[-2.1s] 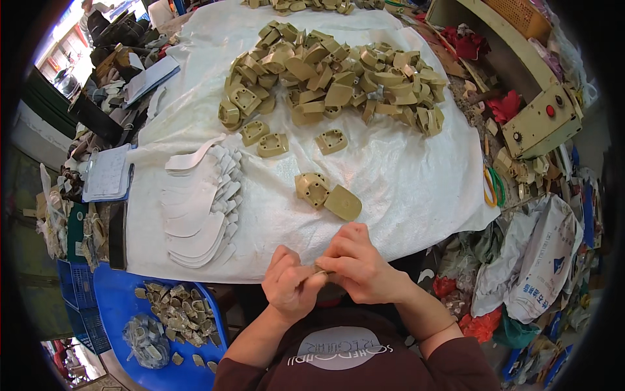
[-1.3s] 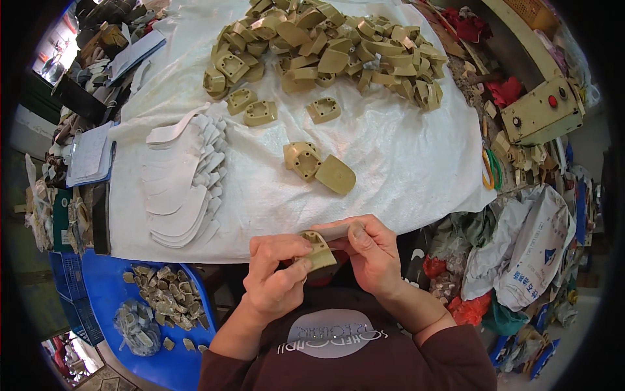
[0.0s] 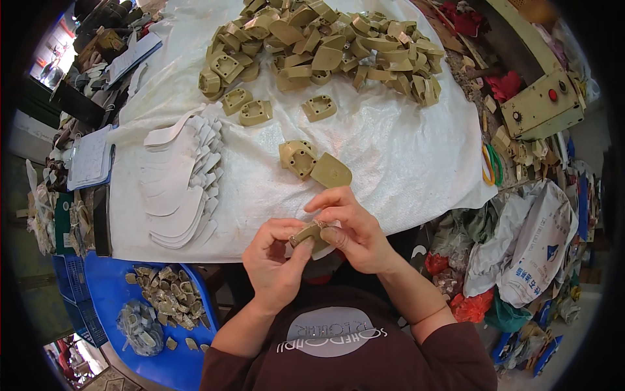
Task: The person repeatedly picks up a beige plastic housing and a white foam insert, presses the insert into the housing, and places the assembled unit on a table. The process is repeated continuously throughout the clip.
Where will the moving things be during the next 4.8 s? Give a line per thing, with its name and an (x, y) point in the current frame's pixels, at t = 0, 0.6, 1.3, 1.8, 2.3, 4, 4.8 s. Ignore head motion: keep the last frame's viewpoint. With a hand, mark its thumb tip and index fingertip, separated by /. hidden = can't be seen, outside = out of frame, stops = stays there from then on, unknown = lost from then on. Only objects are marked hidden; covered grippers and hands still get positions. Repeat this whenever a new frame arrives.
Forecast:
beige plastic heel-shaped housing: (311, 238) (316, 239) (307, 243) (318, 265) (302, 240) (317, 231) hidden
white curved strip: (323, 250) (317, 247) (292, 235) (290, 234) (288, 233) (326, 220) hidden
left hand: (308, 240)/(299, 233) (315, 243)/(304, 239) (299, 244)/(301, 205) (294, 250)/(291, 201) (282, 233)/(276, 193) (325, 237)/(302, 224) (151, 285)/(132, 286)
right hand: (320, 238)/(316, 222) (326, 247)/(327, 227) (309, 261)/(309, 216) (309, 246)/(297, 237) (313, 241)/(298, 212) (333, 222)/(312, 202) (211, 197)/(197, 185)

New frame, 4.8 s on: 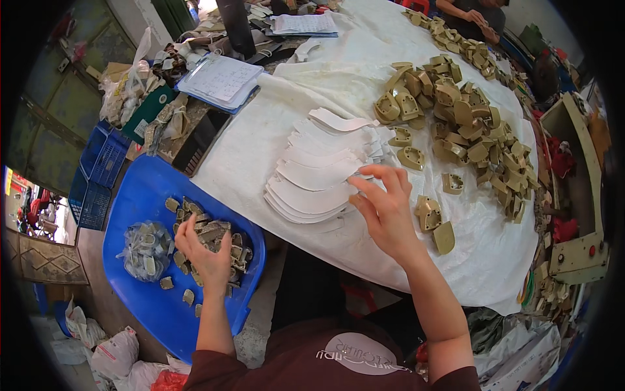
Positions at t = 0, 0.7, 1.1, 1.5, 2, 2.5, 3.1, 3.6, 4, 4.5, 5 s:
beige plastic heel-shaped housing: (443, 238) (441, 240) (440, 242) (452, 277) (433, 278) (422, 270) (422, 262) (413, 284) (405, 258) (419, 283) (418, 285)
white curved strip: (317, 177) (381, 176) (371, 238) (397, 248) (407, 256) (407, 262) (409, 269) (414, 256) (419, 245) (425, 277) (426, 282)
left hand: (217, 231)/(199, 219) (332, 231)/(335, 206) (372, 239)/(383, 229) (384, 244)/(398, 236) (399, 264)/(414, 254) (390, 254)/(400, 243) (396, 270)/(409, 258) (406, 286)/(404, 280) (386, 270)/(396, 270) (401, 293)/(408, 294) (399, 294)/(407, 290)
right hand: (355, 201)/(352, 184) (399, 201)/(401, 194) (434, 247)/(444, 228) (438, 282)/(457, 267) (423, 276)/(442, 274) (418, 277)/(427, 271) (413, 271)/(422, 260) (401, 293)/(410, 279) (411, 287)/(427, 272) (435, 284)/(423, 277) (419, 286)/(418, 261)

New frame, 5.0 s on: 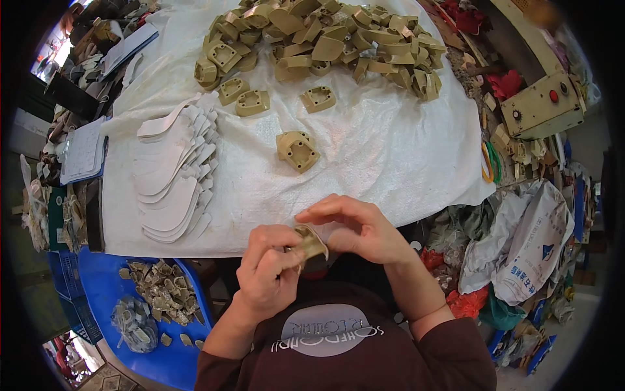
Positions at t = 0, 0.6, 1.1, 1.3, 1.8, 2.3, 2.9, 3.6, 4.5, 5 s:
beige plastic heel-shaped housing: (311, 245) (308, 237) (323, 239) (314, 231) (308, 242) (317, 262) (298, 236) (303, 235) (305, 225) (261, 234)
white curved strip: (325, 233) (317, 255) (330, 256) (316, 215) (294, 233) (289, 232) (283, 230) (313, 218) (314, 203) (265, 216)
left hand: (307, 257)/(301, 255) (298, 235)/(288, 233) (318, 241)/(310, 237) (314, 244)/(309, 239) (296, 239)/(298, 195) (292, 255)/(282, 196) (277, 232)/(269, 193) (303, 250)/(294, 215) (320, 227)/(293, 219) (271, 238)/(238, 225)
right hand: (321, 241)/(309, 210) (318, 230)/(305, 216) (317, 233)/(323, 223) (334, 226)/(323, 197) (314, 261)/(309, 209) (302, 246)/(296, 241) (309, 235)/(288, 209) (316, 210)/(307, 210) (317, 210)/(303, 198) (279, 235)/(268, 199)

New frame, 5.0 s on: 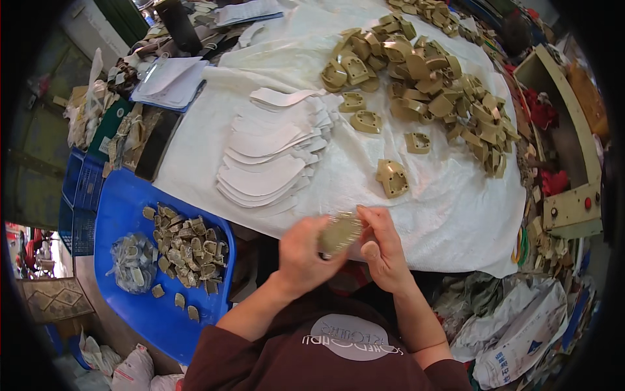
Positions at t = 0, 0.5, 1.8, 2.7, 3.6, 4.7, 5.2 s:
beige plastic heel-shaped housing: (394, 180) (394, 180) (431, 184) (411, 246) (389, 242) (393, 239) (384, 248)
white curved strip: hidden (265, 175) (375, 163) (349, 209) (365, 226) (383, 239) (385, 256)
left hand: (342, 241)/(327, 218) (220, 230)/(215, 218) (384, 179)/(394, 162) (335, 212)/(356, 200) (359, 234)/(377, 223) (373, 240)/(380, 225) (378, 250)/(380, 248)
right hand: (357, 241)/(361, 207) (301, 184)/(290, 174) (420, 199)/(430, 171) (411, 254)/(425, 232) (384, 243)/(400, 234) (385, 254)/(395, 238) (377, 257)/(387, 245)

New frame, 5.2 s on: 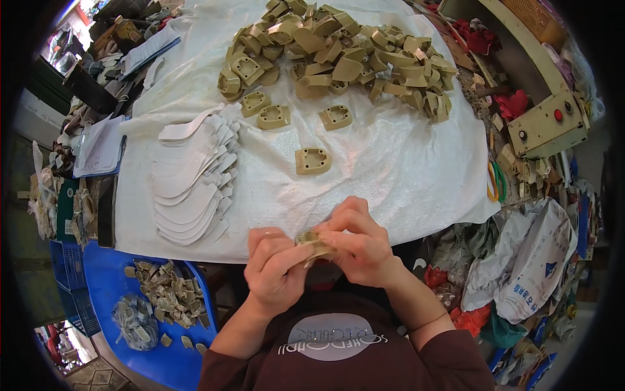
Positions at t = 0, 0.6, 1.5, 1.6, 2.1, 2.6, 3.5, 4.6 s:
beige plastic heel-shaped housing: (315, 247) (313, 256) (323, 254) (323, 248) (322, 241) (322, 240) (328, 271) (317, 245)
white curved strip: (317, 257) (330, 234) (341, 242) (332, 260) (329, 257) (340, 236) hidden (315, 228)
left hand: (314, 249)/(309, 250) (308, 269)/(306, 271) (319, 260)/(315, 265) (316, 258)/(317, 257) (318, 245)/(312, 236) (324, 261)/(320, 256) (304, 259)/(309, 211) (323, 264)/(306, 225)
right hand: (318, 256)/(317, 243) (352, 227)/(334, 231) (325, 258)/(316, 220) (324, 245)/(314, 214) (325, 243)/(327, 233) (328, 262)/(315, 224) (313, 250)/(312, 254) (333, 242)/(322, 221)

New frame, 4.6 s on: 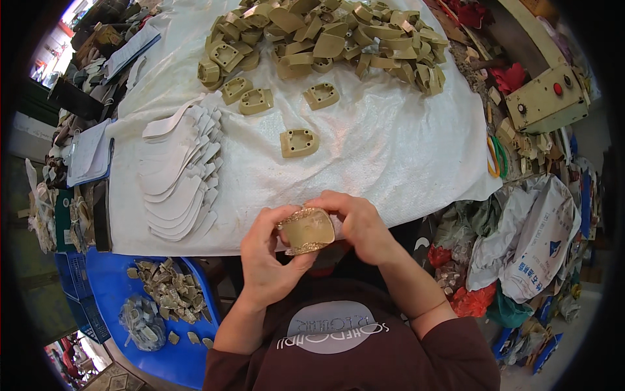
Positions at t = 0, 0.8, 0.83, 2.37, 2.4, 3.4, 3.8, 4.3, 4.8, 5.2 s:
beige plastic heel-shaped housing: (299, 143) (299, 143) (299, 143) (299, 143) (299, 143) (345, 159) (316, 228) (308, 227) (302, 218) (319, 217)
white curved strip: hidden hidden hidden (198, 204) (204, 202) (264, 205) (278, 213) (274, 221) (287, 222) (307, 221)
left hand: (316, 249)/(295, 210) (327, 237)/(300, 225) (326, 236)/(300, 224) (194, 244)/(174, 224) (199, 245)/(178, 225) (244, 208)/(271, 187) (266, 224)/(298, 205) (277, 232)/(298, 212) (288, 226)/(289, 209) (298, 223)/(294, 208)
right hand: (324, 226)/(312, 205) (323, 208)/(308, 206) (322, 207)/(307, 203) (224, 203)/(219, 202) (233, 202)/(228, 200) (348, 173)/(350, 145) (322, 220)/(326, 214) (316, 221)/(318, 213) (325, 232)/(309, 215) (319, 233)/(315, 215)

